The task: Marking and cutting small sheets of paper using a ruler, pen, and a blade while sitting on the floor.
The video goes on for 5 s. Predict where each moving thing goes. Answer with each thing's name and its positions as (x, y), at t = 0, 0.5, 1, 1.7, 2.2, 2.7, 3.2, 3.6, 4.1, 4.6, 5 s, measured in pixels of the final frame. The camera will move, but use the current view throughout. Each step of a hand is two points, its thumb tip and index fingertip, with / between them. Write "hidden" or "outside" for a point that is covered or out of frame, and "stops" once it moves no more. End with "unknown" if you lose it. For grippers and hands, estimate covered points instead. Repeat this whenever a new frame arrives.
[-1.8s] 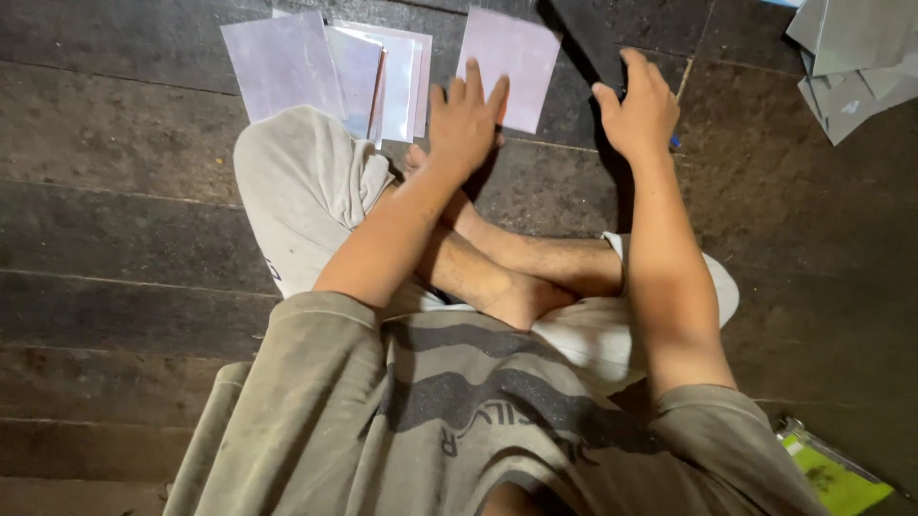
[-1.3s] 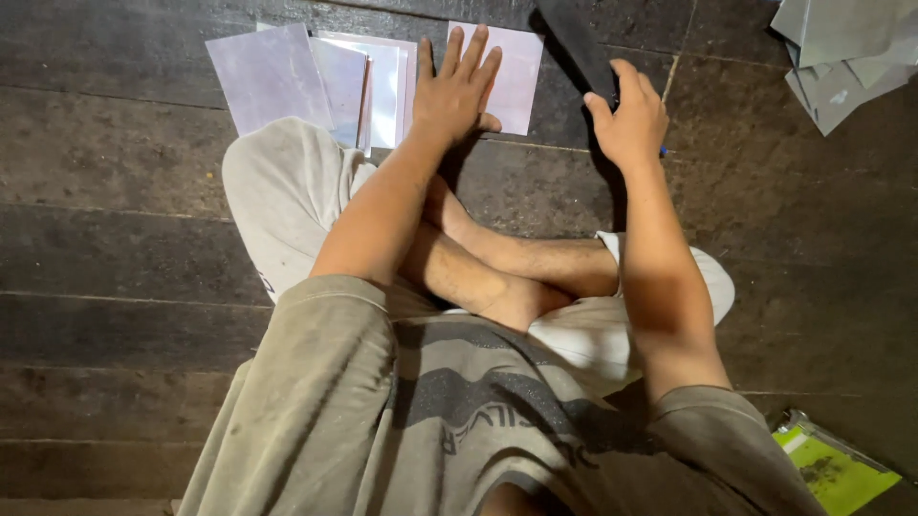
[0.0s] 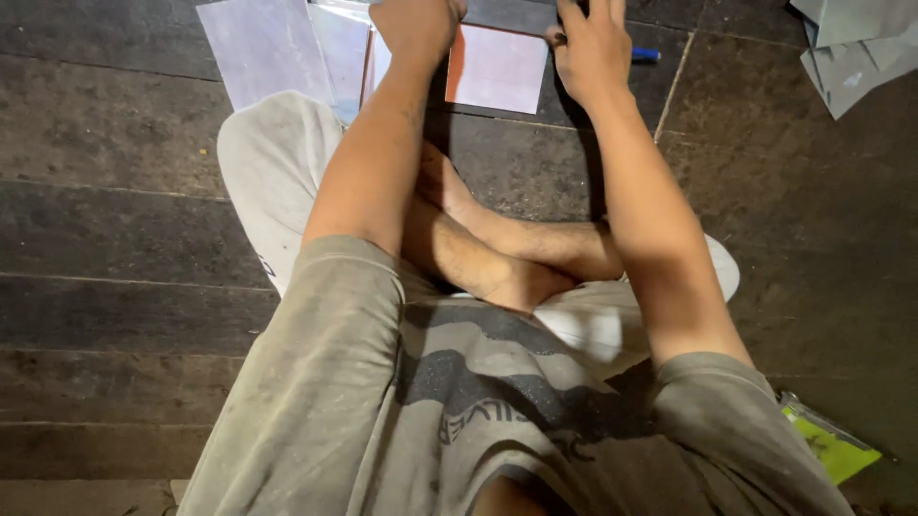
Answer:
metal ruler: (509, 14) (523, 26) (537, 38) (558, 136) (534, 191) (534, 191) (534, 191) (534, 191) (534, 191) (551, 183) (601, 143)
blue pen: (634, 53) (513, 57) (547, 66) (673, 158) (554, 114) (546, 106) (576, 109) (655, 175) (663, 154) (617, 196) (635, 190)
glossy pink square sheet: (496, 66) (496, 66) (496, 66) (496, 66) (511, 82) (531, 88) (525, 91) (627, 100) hidden hidden hidden
glossy lilac-pink square sheet: (264, 49) (264, 49) (264, 49) (264, 49) (264, 49) (264, 49) (264, 49) (264, 49) (323, 83) (340, 75) (302, 54)
right hand: (558, 28)/(558, 1) (508, 61)/(521, 62) (546, 60)/(559, 73) (684, 144)/(694, 128) (538, 122)/(554, 92) (513, 119)/(526, 106) (544, 118)/(577, 98) (660, 124)/(669, 126) (619, 180)/(658, 127) (555, 200)/(573, 172) (584, 176)/(610, 158)

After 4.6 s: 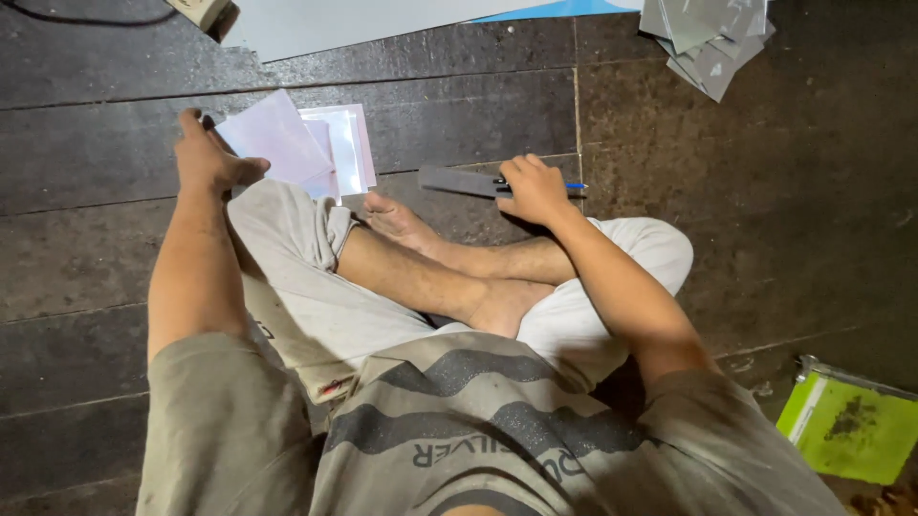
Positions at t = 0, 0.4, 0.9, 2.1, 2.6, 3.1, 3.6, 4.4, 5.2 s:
metal ruler: (473, 182) (495, 134) (556, 83) (526, 78) (494, 91) (462, 100) (453, 116) (429, 91) (428, 81)
blue pen: (552, 185) (563, 174) (581, 122) (563, 123) (565, 140) (553, 104) (544, 109) (525, 98) (516, 91)
glossy lilac-pink square sheet: (273, 140) (236, 132) (313, 76) (453, 108) (444, 108) (445, 109) (445, 106) stops
left hand: (264, 161)/(198, 117) (214, 149)/(205, 145) (269, 92)/(229, 35) (444, 154)/(446, 104) (422, 140)/(415, 69) (423, 139)/(392, 66) (416, 141)/(409, 79) (426, 156)/(402, 66) (425, 153)/(397, 65)
right hand: (499, 203)/(508, 175) (514, 174)/(532, 152) (549, 126)/(570, 109) (537, 130)/(553, 110) (517, 138)/(515, 94) (504, 132)/(480, 80) (498, 141)/(466, 97) (481, 124)/(461, 81) (461, 98)/(445, 72)

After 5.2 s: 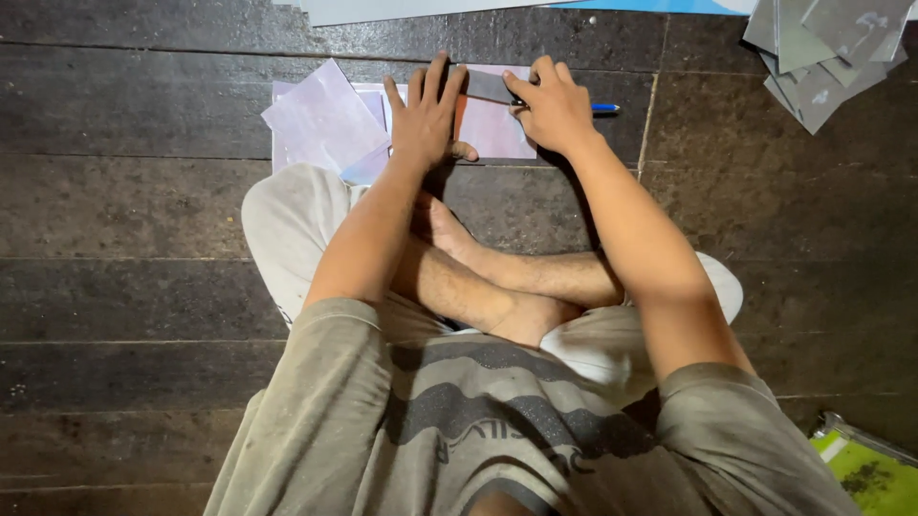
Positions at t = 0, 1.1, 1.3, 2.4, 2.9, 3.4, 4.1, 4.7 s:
metal ruler: (492, 87) (516, 75) (518, 73) (526, 88) (517, 118) (522, 155) (612, 82) (579, 103)
blue pen: (577, 106) (568, 84) (511, 98) (615, 135) (611, 140) (622, 149) (647, 129) (613, 135)
glossy lilac-pink square sheet: (496, 115) (491, 119) (491, 119) (491, 119) (486, 109) (492, 126) (467, 110) (482, 104)
left hand: (472, 157)/(459, 65) (468, 79)/(445, 30) (465, 77)/(437, 22) (468, 105)/(457, 84) (464, 120)/(477, 75) (471, 122)/(473, 74) (454, 122)/(429, 106) (449, 129)/(457, 96)
right hand: (518, 106)/(506, 78) (563, 69)/(556, 76) (499, 101)/(512, 96) (617, 130)/(607, 109) (547, 151)/(526, 106) (565, 173)/(565, 140) (628, 144)/(647, 120) (595, 152)/(609, 127)

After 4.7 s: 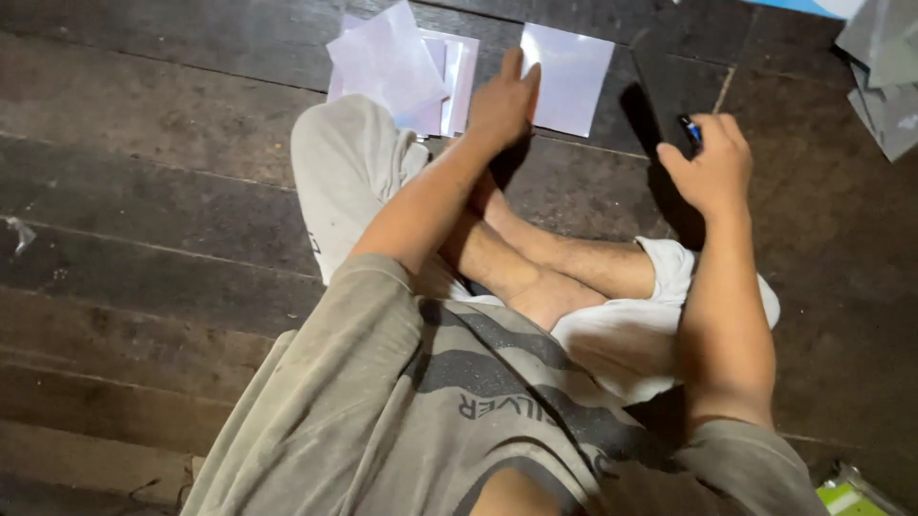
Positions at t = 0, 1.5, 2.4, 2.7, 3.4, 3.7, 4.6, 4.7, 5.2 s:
metal ruler: (663, 93) (551, 47) (579, 44) (581, 49) (588, 42) (598, 66) (648, 95) (654, 93) (660, 86)
blue pen: (693, 132) (644, 76) (639, 43) (586, 80) (660, 84) (693, 138) (693, 178) (693, 176) (678, 148)
glossy lilac-pink square sheet: (564, 80) (558, 87) (558, 85) (558, 85) (558, 85) (558, 85) (561, 85) (557, 90) (554, 140)
left hand: (517, 105)/(532, 71) (526, 137)/(525, 50) (524, 57)/(511, 28) (521, 47)/(507, 31) (526, 35)/(517, 11) (529, 76)/(531, 48) (554, 122)/(568, 21) (552, 139)/(571, 37) (544, 164)/(558, 76)
right hand: (669, 148)/(691, 123) (586, 70)/(586, 41) (661, 18)/(641, 22) (572, 77)/(588, 73) (652, 77)/(660, 83) (690, 120)/(689, 94) (659, 158)/(681, 132) (662, 155)/(683, 131) (660, 150)/(682, 125)

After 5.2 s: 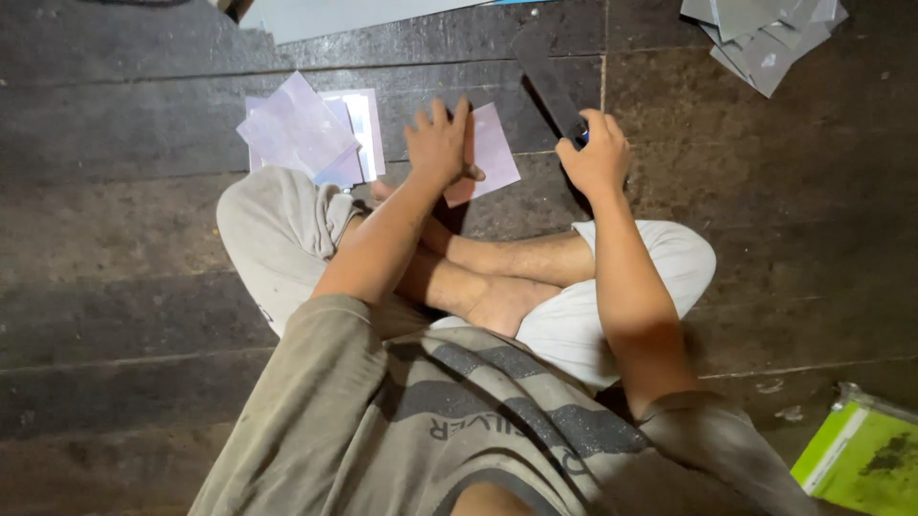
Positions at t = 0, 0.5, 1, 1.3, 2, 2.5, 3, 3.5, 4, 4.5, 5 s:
metal ruler: (551, 86) (559, 87) (543, 83) (523, 82) (458, 77) (447, 64) (448, 64) (446, 68) (446, 66) (469, 67) (477, 70)
blue pen: (584, 136) (590, 142) (579, 136) (561, 134) (552, 104) (546, 84) (549, 83) (544, 82) (541, 81) (512, 72) (459, 95)
glossy lilac-pink square sheet: (475, 155) (467, 111) (463, 101) (462, 99) (460, 94) (458, 97) (457, 95) (454, 94) (450, 106) stops
left hand: (474, 179)/(462, 97) (429, 133)/(405, 90) (437, 154)/(436, 102) (445, 150)/(437, 103) (453, 146)/(410, 74) (455, 154)/(418, 75) (454, 148)/(411, 84) (450, 148)/(414, 79) (428, 91)/(419, 83) (418, 82)/(404, 69) (418, 82)/(403, 70)
right hand: (569, 142)/(581, 116) (574, 146)/(591, 118) (564, 141)/(577, 115) (549, 140)/(559, 112) (506, 105)/(501, 74) (494, 79)/(484, 52) (499, 80)/(487, 48) (492, 82)/(482, 52) (492, 77)/(483, 48) (513, 42)/(510, 44) (451, 96)/(458, 95)

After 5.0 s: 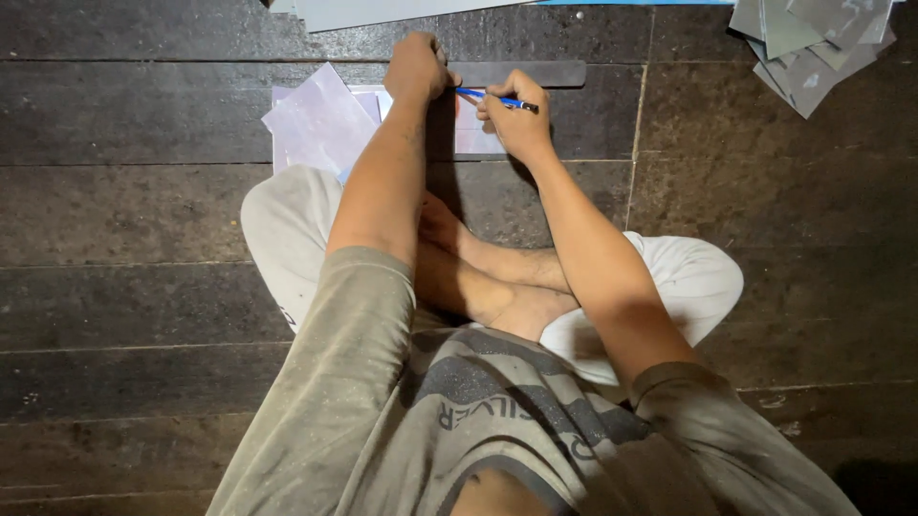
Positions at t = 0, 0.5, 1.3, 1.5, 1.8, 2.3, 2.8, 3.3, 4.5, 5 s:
metal ruler: (514, 73) (514, 69) (561, 125) (595, 105) (597, 96) (605, 96) stops
blue pen: (498, 99) (589, 100) (645, 169) (630, 141) (629, 143) (635, 141) stops
glossy lilac-pink square sheet: (482, 123) (482, 123) (482, 123) (498, 104) (496, 100) (499, 105) (510, 105) (509, 108) (508, 118) (497, 109)
left hand: (452, 82)/(438, 69) (454, 78)/(440, 57) (504, 94)/(476, 49) (494, 148)/(495, 58) (510, 164)/(479, 92) (511, 140)/(495, 62) (517, 131)/(502, 55) (509, 142)/(499, 60) (505, 139)/(477, 73) (471, 120)/(446, 113)
right hand: (489, 100)/(497, 99) (584, 97)/(593, 103) (598, 153)/(605, 125) (608, 150)/(627, 126) (606, 145)/(624, 122) (609, 142)/(630, 118) stops

